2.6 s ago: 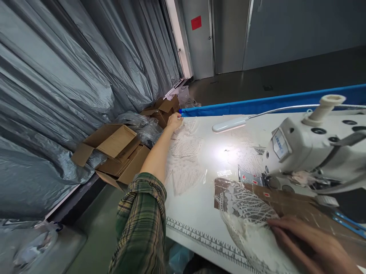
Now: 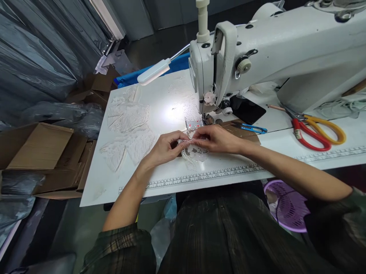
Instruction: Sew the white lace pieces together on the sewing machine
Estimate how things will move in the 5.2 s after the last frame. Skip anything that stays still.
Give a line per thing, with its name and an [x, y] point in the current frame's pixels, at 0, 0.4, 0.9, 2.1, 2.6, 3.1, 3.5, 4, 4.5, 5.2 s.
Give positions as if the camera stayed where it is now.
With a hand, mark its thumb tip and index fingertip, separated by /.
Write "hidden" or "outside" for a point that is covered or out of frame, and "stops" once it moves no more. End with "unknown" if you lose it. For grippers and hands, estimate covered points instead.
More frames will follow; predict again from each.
white lace piece: [194, 149] [192, 145] [193, 153] [187, 167] [194, 145] [200, 147] [198, 145] [200, 143] [197, 138] [196, 135]
left hand: [191, 144]/[190, 144] [185, 132]/[182, 136] [193, 141]/[191, 130] [197, 160]/[193, 160] [169, 137]/[172, 134] [200, 146]/[193, 140] [187, 134]/[186, 138] [193, 128]/[190, 131] [216, 150]/[206, 145] [205, 147]/[205, 150]
right hand: [191, 145]/[195, 145] [188, 135]/[196, 141] [192, 134]/[194, 143] [205, 141]/[209, 145] [216, 134]/[219, 138] [217, 132]/[220, 134] [214, 135]/[215, 135] [216, 138]/[218, 132] [220, 139]/[219, 143] [214, 143]/[218, 148]

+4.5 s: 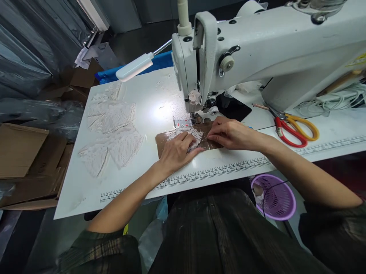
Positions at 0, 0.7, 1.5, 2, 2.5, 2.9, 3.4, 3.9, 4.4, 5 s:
white lace piece: [186, 138] [184, 135] [181, 142] [170, 136] [169, 132] [168, 131] [167, 131] [174, 132] [177, 132] [167, 136]
blue thread snips: [239, 127] [239, 127] [239, 127] [239, 127] [239, 127] [239, 127] [239, 127] [239, 127] [232, 127] [175, 125]
left hand: [205, 149]/[195, 144] [194, 147]/[193, 150] [180, 138]/[178, 137] [172, 125]/[167, 127] [160, 121]/[156, 117] [154, 117]/[147, 114] [153, 116]/[147, 114] [169, 124]/[164, 121] [171, 123]/[166, 120] [165, 122]/[162, 119]
right hand: [208, 139]/[207, 143] [202, 143]/[206, 148] [182, 133]/[184, 136] [174, 125]/[178, 127] [178, 122]/[178, 127] [178, 122]/[179, 127] [179, 122]/[179, 127] [212, 136]/[204, 132] [236, 129]/[235, 133] [168, 125]/[174, 135]

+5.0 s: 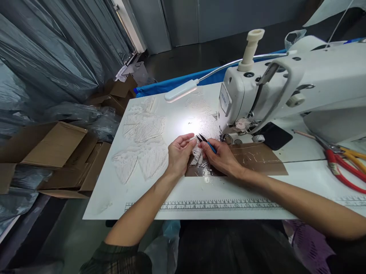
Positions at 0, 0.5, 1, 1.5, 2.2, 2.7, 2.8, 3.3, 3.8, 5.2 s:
white lace piece: [198, 155] [199, 153] [199, 153] [199, 153] [200, 153] [201, 155] [200, 155] [204, 157] [205, 155] [243, 192]
blue thread snips: [208, 144] [208, 144] [208, 144] [209, 144] [209, 144] [208, 142] [208, 142] [214, 148] [218, 142] [289, 160]
left hand: [199, 140]/[194, 136] [199, 140]/[194, 135] [201, 141]/[195, 136] [200, 139]/[194, 135] [200, 140]/[195, 136] [202, 142]/[198, 136] [203, 142]/[199, 137] [205, 142]/[201, 144] [204, 147]/[202, 150] [242, 189]/[260, 176]
right hand: [200, 143]/[204, 154] [201, 145]/[205, 156] [202, 144]/[206, 156] [203, 144]/[206, 155] [204, 144]/[207, 155] [202, 144]/[200, 152] [202, 143]/[201, 152] [205, 141]/[203, 149] [210, 138]/[212, 148] [261, 193]/[258, 193]

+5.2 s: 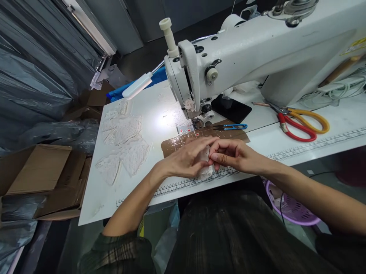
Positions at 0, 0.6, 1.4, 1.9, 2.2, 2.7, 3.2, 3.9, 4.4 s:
white lace piece: [205, 164] [206, 180] [182, 156] [183, 157] [179, 160] [179, 157] [177, 154] [178, 151] [173, 149]
left hand: [208, 162]/[219, 148] [206, 181]/[198, 186] [178, 150]/[178, 153] [177, 153]/[176, 155] [180, 153]/[179, 154] [170, 154]/[169, 155] [172, 154]/[170, 153] [172, 150]/[171, 152] [169, 144]/[168, 148]
right hand: [211, 160]/[215, 162] [212, 169]/[223, 174] [215, 145]/[215, 145] [201, 150]/[200, 154] [189, 165]/[188, 166] [203, 149]/[206, 149] [193, 157]/[190, 151] [219, 130]/[224, 131] [222, 141]/[223, 146]

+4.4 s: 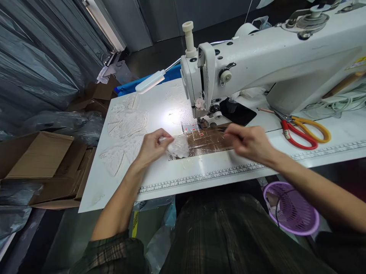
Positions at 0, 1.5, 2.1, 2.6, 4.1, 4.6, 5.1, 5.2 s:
white lace piece: [178, 147] [191, 148] [194, 148] [194, 149] [195, 153] [192, 153] [191, 152] [192, 148]
left hand: [175, 142]/[173, 145] [192, 140]/[187, 127] [196, 150]/[194, 134] [194, 147]/[190, 130] [197, 150]/[193, 135] [197, 150]/[192, 135] [194, 147]/[188, 132] [189, 143]/[184, 131]
right hand: [227, 143]/[227, 147] [197, 144]/[204, 149] [198, 137]/[201, 144] [198, 157]/[198, 147] [203, 133]/[203, 137] [198, 145]/[197, 147] [199, 145]/[198, 143] [201, 141]/[201, 142]

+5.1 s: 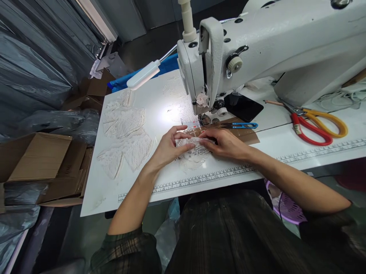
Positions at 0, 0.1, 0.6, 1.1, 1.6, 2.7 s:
white lace piece: [193, 151] [194, 147] [191, 145] [191, 142] [179, 139] [157, 118]
left hand: [195, 146]/[189, 129] [190, 142]/[184, 128] [187, 135]/[180, 126] [188, 136]/[178, 124] [173, 127]/[172, 126] [160, 120]/[147, 114]
right hand: [201, 143]/[200, 140] [204, 139]/[203, 140] [192, 141]/[197, 143] [192, 135]/[197, 138] [188, 137]/[189, 138] [169, 122]/[168, 122]

